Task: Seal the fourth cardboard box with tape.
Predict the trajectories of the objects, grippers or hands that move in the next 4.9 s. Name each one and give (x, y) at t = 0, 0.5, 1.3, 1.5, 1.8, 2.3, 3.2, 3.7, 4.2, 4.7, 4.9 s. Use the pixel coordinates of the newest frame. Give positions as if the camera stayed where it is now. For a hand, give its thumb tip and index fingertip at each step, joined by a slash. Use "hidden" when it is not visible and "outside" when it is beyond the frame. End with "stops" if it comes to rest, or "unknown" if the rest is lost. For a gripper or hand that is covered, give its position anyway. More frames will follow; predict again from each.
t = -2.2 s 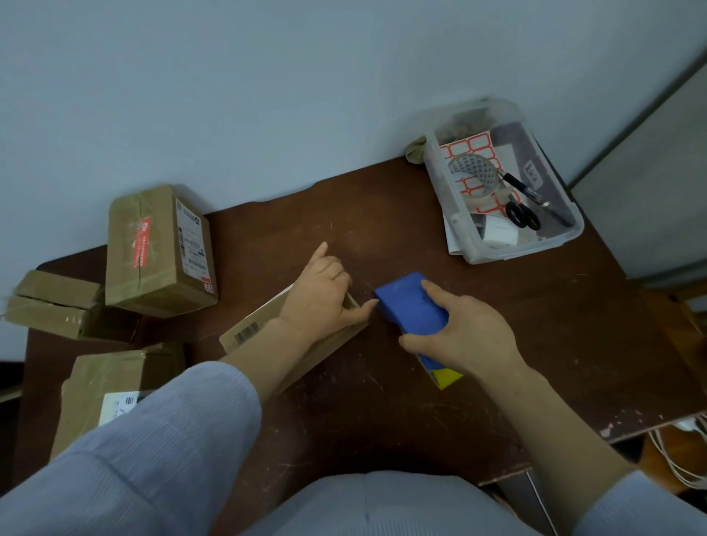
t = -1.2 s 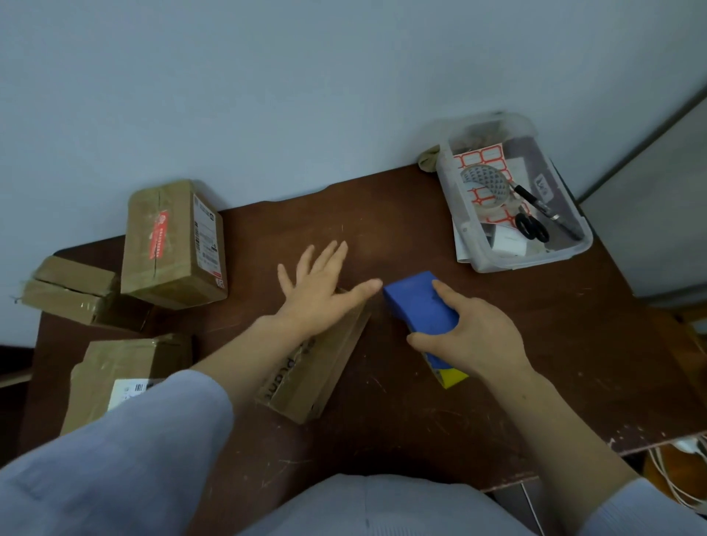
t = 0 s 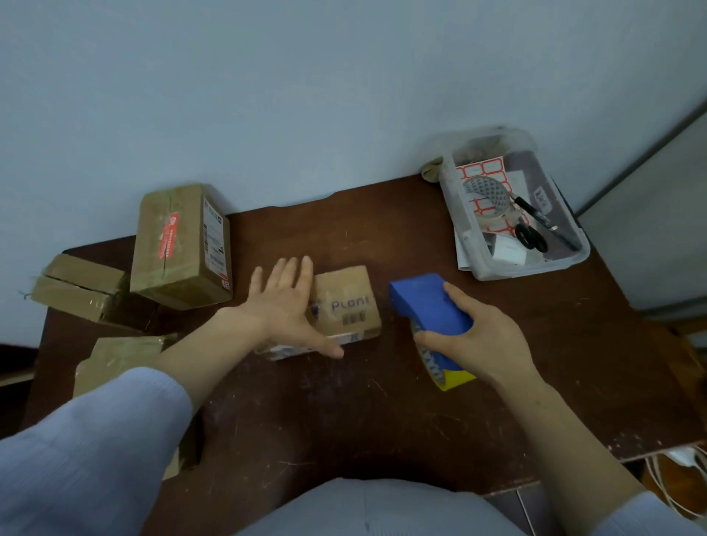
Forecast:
blue tape dispenser with tape roll: (434, 325) (457, 321) (449, 320) (448, 320) (448, 318) (433, 313) (421, 324) (407, 339) (401, 344) stops
cardboard box with blue Plant lettering: (317, 312) (309, 312) (309, 312) (309, 312) (309, 312) (309, 312) (309, 312) (309, 312) (309, 312) (303, 315) (302, 316)
left hand: (341, 354)/(314, 255) (351, 274)/(364, 276) (378, 254)/(408, 284) (396, 250)/(406, 287) (403, 253)/(400, 276) (382, 269)/(382, 267) (353, 238)/(348, 232) (353, 248)/(349, 244) (352, 251)/(352, 250) (363, 260)/(362, 239) (366, 276)/(362, 252)
right hand: (415, 332)/(446, 277) (474, 353)/(467, 281) (454, 378)/(465, 288) (452, 378)/(465, 288) (453, 375)/(466, 285) (436, 375)/(453, 277) (401, 385)/(434, 291) (377, 388)/(411, 303) (375, 394)/(405, 327) (376, 398)/(403, 330) (379, 401)/(404, 328)

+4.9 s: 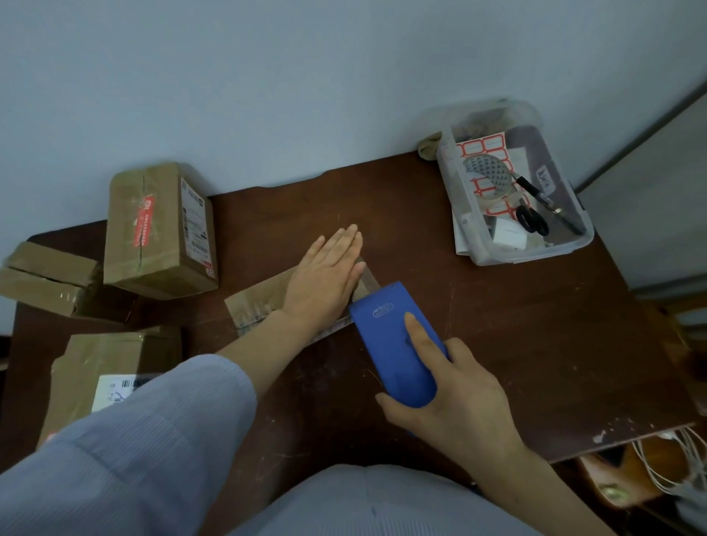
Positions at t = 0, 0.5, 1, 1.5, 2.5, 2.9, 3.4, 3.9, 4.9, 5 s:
blue tape dispenser with tape roll: (399, 343) (416, 373) (388, 358) (420, 342) (421, 334) (420, 330) stops
left hand: (360, 264)/(356, 238) (364, 265)/(359, 233) (369, 272)/(357, 235) (372, 311)/(327, 234) (353, 272)/(329, 253) (337, 254)/(334, 260) (346, 242)/(343, 253) (340, 253)/(340, 233) (350, 281)/(344, 254) (348, 261)/(343, 254)
right hand: (377, 402)/(402, 322) (400, 437)/(414, 346) (356, 378)/(384, 308) (392, 355)/(420, 288) (399, 346)/(427, 283) (398, 342)/(424, 279) stops

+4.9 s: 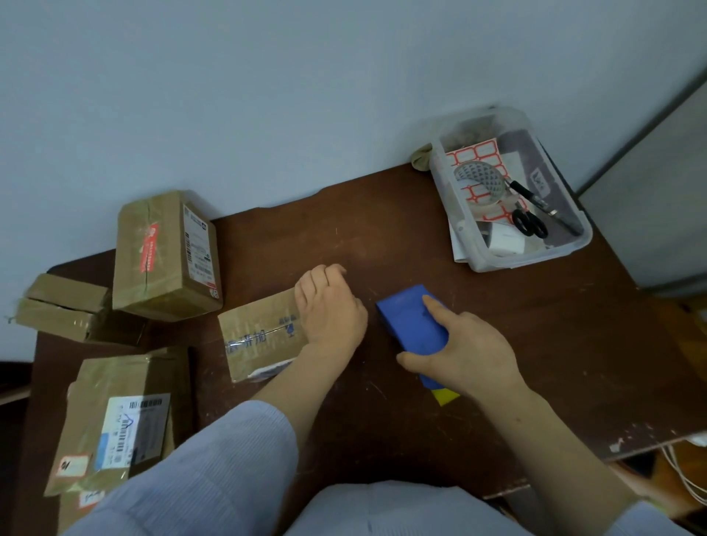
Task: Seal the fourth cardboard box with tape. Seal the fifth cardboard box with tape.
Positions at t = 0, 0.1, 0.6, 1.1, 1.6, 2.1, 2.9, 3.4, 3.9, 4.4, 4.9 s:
blue tape dispenser with tape roll: (418, 337) (417, 336) (413, 335) (405, 336) (408, 337) (408, 337) (415, 327) (414, 297) (332, 284) (330, 294) (364, 314)
cardboard box with blue Plant lettering: (289, 328) (289, 327) (288, 331) (284, 334) (282, 339) (280, 342) (311, 284) (344, 223) (359, 206) stops
cardboard box with red sticker: (167, 255) (167, 255) (167, 255) (167, 255) (167, 255) (167, 255) (167, 255) (167, 255) (146, 262) (216, 247) (309, 216)
left hand: (347, 295)/(340, 268) (343, 275)/(340, 268) (352, 282)/(337, 242) (369, 332)/(359, 307) (370, 350)/(362, 329) (360, 317)/(318, 266) (348, 284)/(269, 246) (335, 251)/(303, 238) (193, 258)/(99, 249) (243, 253)/(184, 232) (307, 234)/(256, 206)
right hand: (395, 350)/(423, 286) (395, 349)/(423, 286) (390, 347)/(417, 283) (382, 353)/(409, 286) (385, 353)/(414, 286) (385, 352)/(414, 286) (391, 340)/(424, 277) (387, 313)/(428, 246) (307, 312)/(339, 229) (307, 319)/(340, 238) (340, 339)/(370, 259)

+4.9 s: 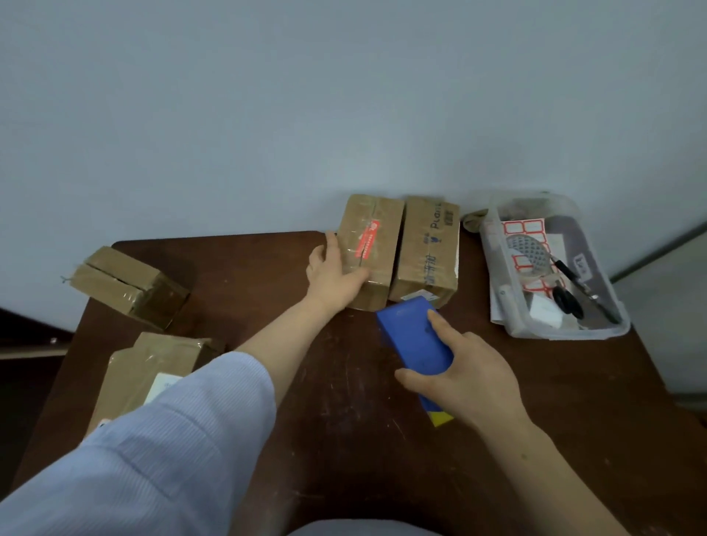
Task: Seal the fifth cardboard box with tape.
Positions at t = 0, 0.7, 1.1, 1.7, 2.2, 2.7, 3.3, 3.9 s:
blue tape dispenser with tape roll: (418, 349) (303, 380) (340, 383) (317, 380) (333, 379) (342, 365) (294, 357) (319, 376)
small cardboard box with blue and white label: (155, 385) (159, 392) (232, 321) (196, 361) (244, 308) (294, 252) stops
flat cardboard box: (148, 407) (148, 407) (148, 407) (179, 393) (234, 334) (291, 275) (284, 277) (284, 277)
small plain cardboard box: (128, 287) (128, 287) (128, 287) (128, 287) (128, 287) (128, 287) (127, 277) (216, 352)
left hand: (369, 266)/(327, 230) (198, 412)/(99, 364) (257, 333)/(175, 303) (188, 342)/(120, 358) (234, 295)/(216, 324) (263, 249)/(249, 268) (154, 291)/(123, 255) (267, 367)/(221, 321)
right hand: (394, 367)/(429, 301) (277, 406)/(303, 325) (314, 403)/(340, 326) (294, 399)/(321, 324) (309, 398)/(339, 325) (319, 385)/(350, 316) (273, 379)/(300, 311) (297, 397)/(320, 323)

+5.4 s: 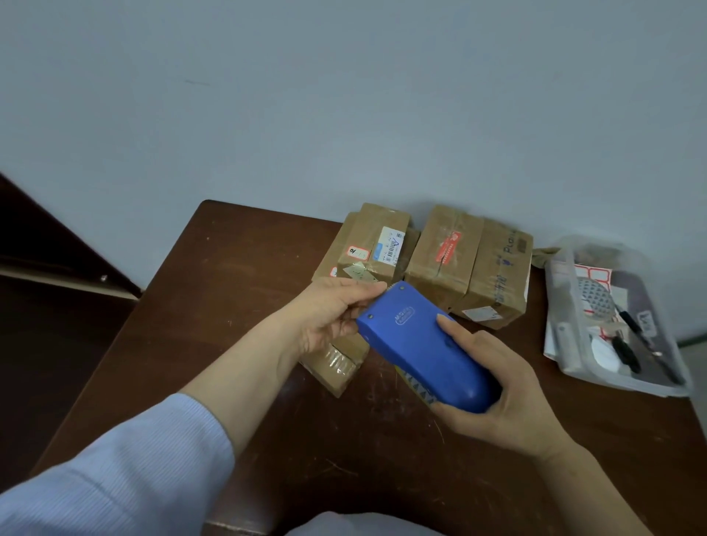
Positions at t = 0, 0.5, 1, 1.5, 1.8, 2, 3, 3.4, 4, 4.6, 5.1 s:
blue tape dispenser with tape roll: (426, 348) (414, 343) (368, 331) (379, 369) (374, 365) (371, 365) (374, 365) (374, 362) (376, 364) (402, 402) (404, 402)
small plain cardboard box: (327, 349) (327, 349) (327, 349) (327, 349) (327, 349) (327, 349) (318, 340) (323, 335) (325, 337) (332, 343) (333, 343)
left hand: (385, 291)/(388, 297) (361, 284)/(370, 301) (327, 287)/(329, 289) (272, 283)/(270, 282) (276, 282)/(276, 281) (279, 284)/(277, 284) (294, 314)/(291, 312) (307, 290)/(304, 308) (341, 305)/(330, 278) (342, 306)/(331, 273) (366, 322)/(333, 282)
right hand: (431, 404)/(440, 313) (418, 399)/(428, 303) (378, 391)/(380, 292) (387, 437)/(382, 331) (386, 432)/(383, 328) (381, 429)/(379, 329) (369, 410)/(372, 327) (368, 406)/(373, 324) (372, 410)/(377, 327) (398, 451)/(400, 362) (393, 435)/(391, 353)

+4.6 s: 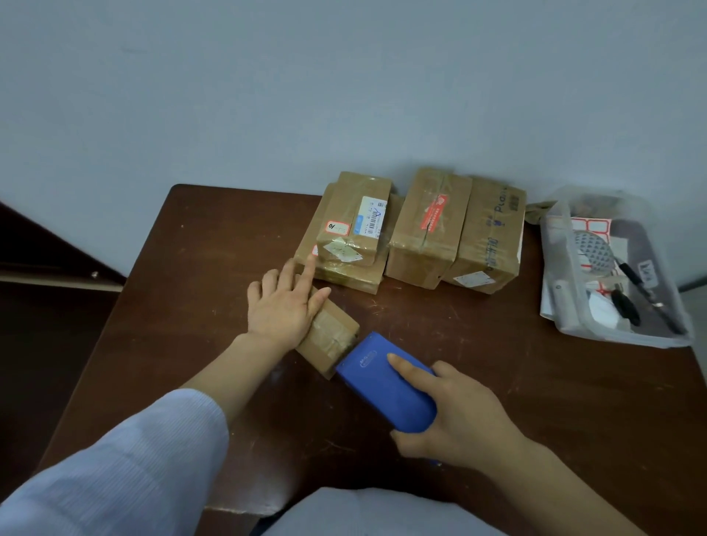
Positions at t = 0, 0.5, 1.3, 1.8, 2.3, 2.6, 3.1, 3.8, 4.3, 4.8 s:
blue tape dispenser with tape roll: (390, 382) (391, 382) (389, 374) (431, 359) (419, 366) (403, 362) (403, 351) (415, 339) (436, 337) (433, 340)
small plain cardboard box: (315, 327) (316, 326) (316, 328) (316, 328) (317, 329) (317, 326) (311, 328) (311, 330) (296, 327) (296, 327)
left hand: (324, 286)/(310, 252) (350, 301)/(314, 261) (352, 302)/(311, 264) (362, 337)/(331, 282) (371, 354)/(339, 271) (354, 354)/(303, 266) (344, 344)/(272, 271) (368, 346)/(359, 285) (340, 281)/(349, 266) (393, 280)/(397, 296)
right hand: (388, 433)/(386, 341) (381, 418)/(375, 332) (361, 400)/(368, 344) (406, 367)/(409, 301) (395, 377)/(405, 312) (381, 379)/(392, 311) (384, 365)/(395, 300) (400, 351)/(419, 290) (435, 369)/(445, 295) (436, 403)/(447, 308)

